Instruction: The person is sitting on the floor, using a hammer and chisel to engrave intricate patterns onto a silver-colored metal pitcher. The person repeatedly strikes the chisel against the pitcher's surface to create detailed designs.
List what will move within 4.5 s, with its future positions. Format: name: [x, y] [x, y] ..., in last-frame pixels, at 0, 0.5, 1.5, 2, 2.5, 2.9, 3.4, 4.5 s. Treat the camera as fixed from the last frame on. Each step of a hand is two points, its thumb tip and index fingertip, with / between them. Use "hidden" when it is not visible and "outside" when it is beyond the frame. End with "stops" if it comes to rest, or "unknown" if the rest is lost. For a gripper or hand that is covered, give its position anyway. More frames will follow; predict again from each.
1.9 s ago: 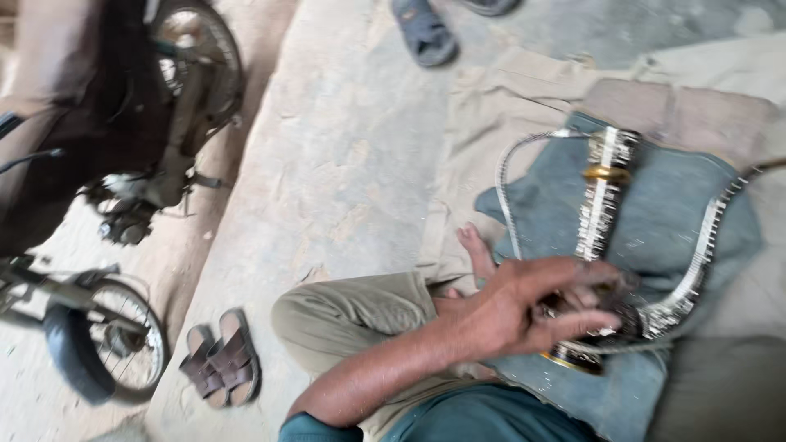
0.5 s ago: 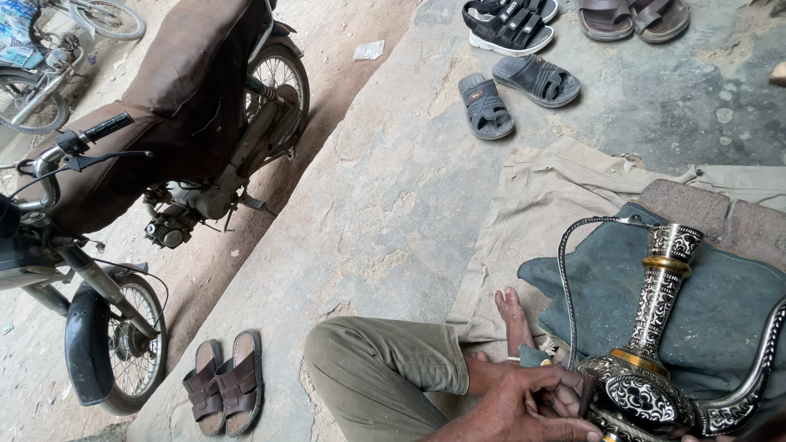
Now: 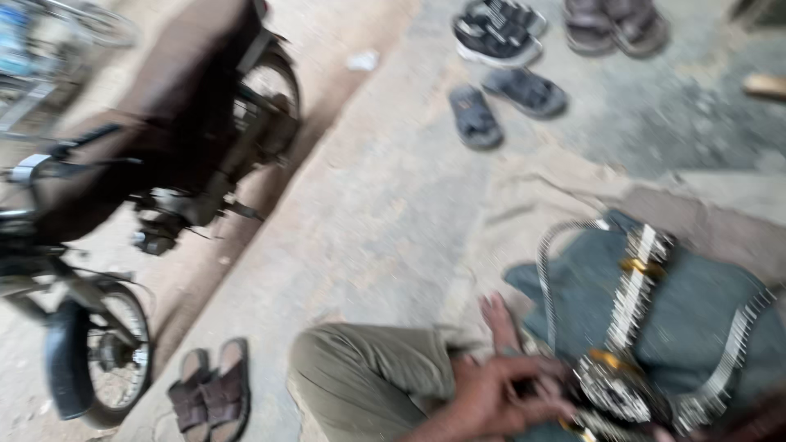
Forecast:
metal chisel: [555, 387] [570, 362] [657, 435] outside [664, 424] [668, 435] outside [656, 378]
wooden mallet stick: hidden [765, 85] outside outside outside outside outside outside
left hand: [564, 417]/[558, 374] [584, 387]/[571, 369] outside/[676, 426] outside/[697, 440] outside/[697, 422] outside/[688, 430] outside/[705, 440] [638, 404]/[667, 368]

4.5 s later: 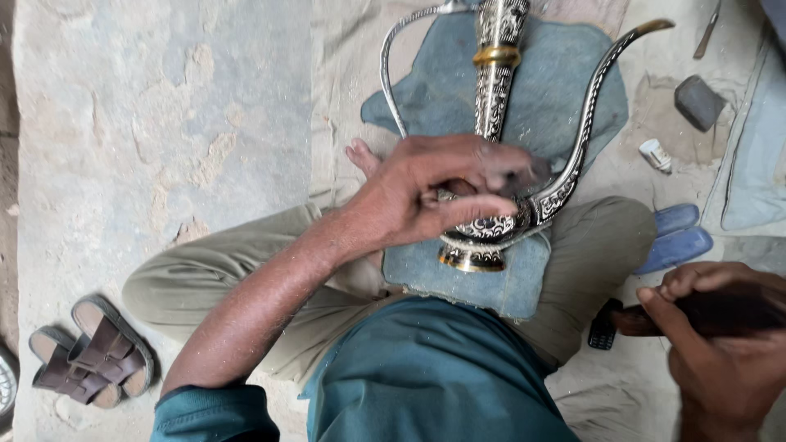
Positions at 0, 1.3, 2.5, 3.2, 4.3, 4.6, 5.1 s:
metal chisel: [516, 182] [521, 183] [508, 189] [443, 180] stops
wooden mallet stick: [718, 312] [637, 192] [648, 202] [581, 72] [491, 41] [488, 46] [486, 71]
left hand: [503, 213]/[525, 168] [508, 218]/[527, 165] [497, 218]/[516, 173] [467, 201]/[442, 164] [462, 203]/[434, 176] stops
right hand: [646, 286]/[685, 276] [669, 225]/[675, 211] [689, 243]/[693, 230] [700, 128]/[719, 114] [684, 126]/[678, 82] [670, 131]/[624, 67] [666, 149]/[632, 92]

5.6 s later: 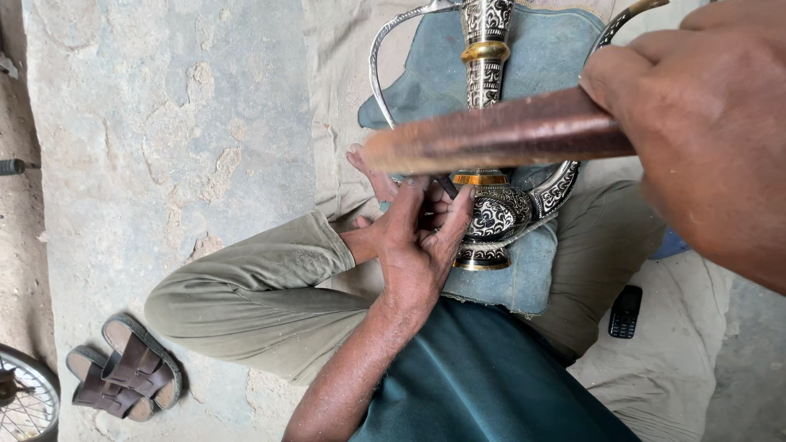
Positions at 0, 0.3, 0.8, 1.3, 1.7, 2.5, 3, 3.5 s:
metal chisel: [446, 184] [445, 177] [448, 180] [437, 180] [439, 180] [447, 176] [447, 189] [459, 198]
wooden mallet stick: [516, 131] [487, 94] [492, 49] [520, 85] [532, 65] [754, 17] outside [552, 137]
left hand: [463, 199]/[433, 171] [464, 199]/[436, 173] [468, 201]/[438, 170] [464, 198]/[438, 168] [469, 203]/[442, 177] [470, 198]/[449, 181] [475, 210]/[452, 175] [486, 208]/[457, 188]
right hand: [624, 130]/[586, 62] [615, 109]/[580, 55] [640, 122]/[600, 67] [644, 123]/[622, 62] [682, 121]/[693, 65] [648, 96]/[658, 31] [720, 80]/[733, 64] [679, 178]/[655, 125]

